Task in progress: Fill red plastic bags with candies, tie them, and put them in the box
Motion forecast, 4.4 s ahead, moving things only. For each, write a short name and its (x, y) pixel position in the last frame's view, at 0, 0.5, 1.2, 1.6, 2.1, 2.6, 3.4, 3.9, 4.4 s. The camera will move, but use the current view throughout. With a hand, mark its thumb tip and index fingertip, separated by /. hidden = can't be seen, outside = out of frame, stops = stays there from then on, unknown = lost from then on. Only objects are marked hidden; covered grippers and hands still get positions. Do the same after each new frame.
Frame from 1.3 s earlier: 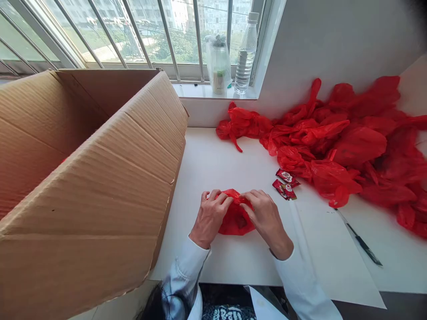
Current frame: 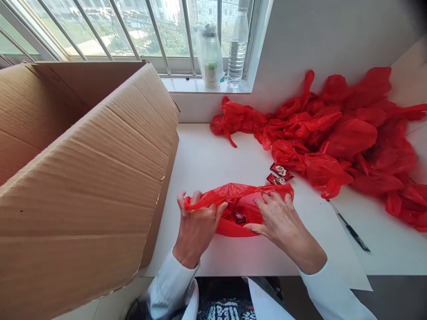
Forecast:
red plastic bag of candies: (237, 210) (226, 217) (225, 215) (222, 221) (223, 216) (223, 216) (222, 218) (225, 214) (221, 215)
red and gold candy packet: hidden (217, 210) (217, 210) (218, 211) (223, 232) (234, 247) hidden hidden hidden
left hand: (224, 205)/(219, 211) (208, 240)/(200, 213) (199, 231)/(208, 209) (207, 230)/(211, 208) (206, 237)/(217, 235) (219, 254)/(222, 241) (197, 241)/(204, 230) (227, 212)/(234, 204) (216, 215)/(219, 208)
right hand: (247, 222)/(256, 206) (250, 229)/(252, 205) (242, 214)/(240, 203) (217, 218)/(222, 208) (240, 240)/(230, 230) (245, 247)/(241, 240) (244, 214)/(229, 204) (236, 194)/(230, 196) (236, 190)/(231, 191)

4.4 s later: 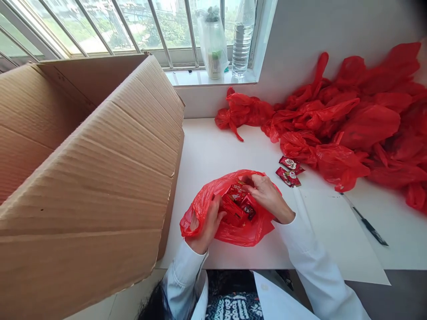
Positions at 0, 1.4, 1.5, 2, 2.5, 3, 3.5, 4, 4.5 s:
red plastic bag of candies: (230, 209) (241, 200) (243, 200) (242, 215) (241, 201) (237, 203) (258, 215) (257, 230) (251, 235)
left hand: (225, 209)/(228, 202) (217, 202)/(206, 182) (213, 199)/(210, 186) (208, 208)/(206, 209) (205, 218)/(182, 166) (190, 199)/(167, 165) (274, 242)/(235, 170) (258, 196)/(267, 203) (252, 192)/(266, 199)
right hand: (245, 184)/(240, 185) (277, 190)/(266, 185) (281, 189)/(269, 186) (277, 181)/(275, 186) (301, 156)/(293, 155) (310, 178)/(291, 162) (303, 195)/(293, 192) (263, 194)/(255, 184) (271, 207)/(272, 208)

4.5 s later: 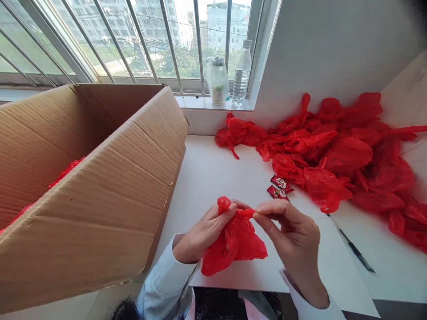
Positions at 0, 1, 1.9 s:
red plastic bag of candies: (235, 240) (234, 241) (228, 226)
left hand: (239, 203)/(252, 211) (217, 226)/(229, 222) (192, 243)/(199, 243)
right hand: (254, 217)/(254, 218) (236, 215)/(225, 216) (268, 199)/(256, 192)

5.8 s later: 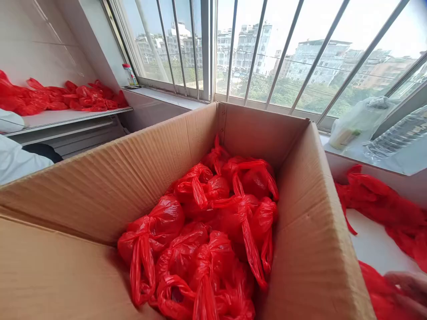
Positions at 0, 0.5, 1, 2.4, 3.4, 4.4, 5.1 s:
red plastic bag of candies: hidden (344, 290) (335, 302) (358, 318) (343, 318) (339, 311) (325, 304)

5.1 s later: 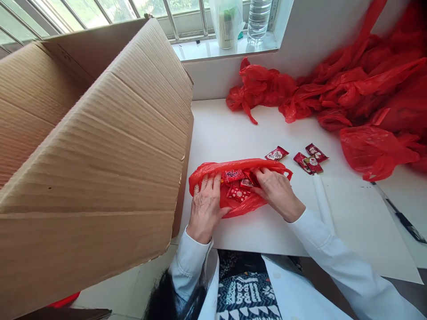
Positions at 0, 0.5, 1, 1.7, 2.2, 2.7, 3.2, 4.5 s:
red plastic bag of candies: (237, 187) (237, 187) (237, 189) (242, 188) (247, 181) (250, 187) (245, 193) (242, 190)
left hand: (227, 206)/(221, 174) (228, 193)/(227, 189) (219, 193)/(224, 187) (230, 196)/(231, 184) (232, 191)/(235, 180) (231, 202)/(235, 183) (228, 200)/(222, 202) (226, 187)/(227, 190)
right hand: (256, 185)/(255, 178) (279, 176)/(271, 180) (268, 186)/(264, 182) (277, 177)/(268, 177) (284, 170)/(277, 170) (286, 189)/(283, 184) (276, 203)/(283, 212) (270, 188)/(272, 194)

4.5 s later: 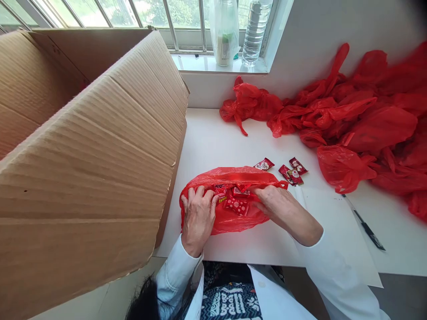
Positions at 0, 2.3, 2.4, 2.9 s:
red plastic bag of candies: (232, 199) (238, 210) (270, 222) (291, 242)
right hand: (258, 199)/(259, 204) (372, 164)/(370, 144) (390, 155)/(391, 115) unknown

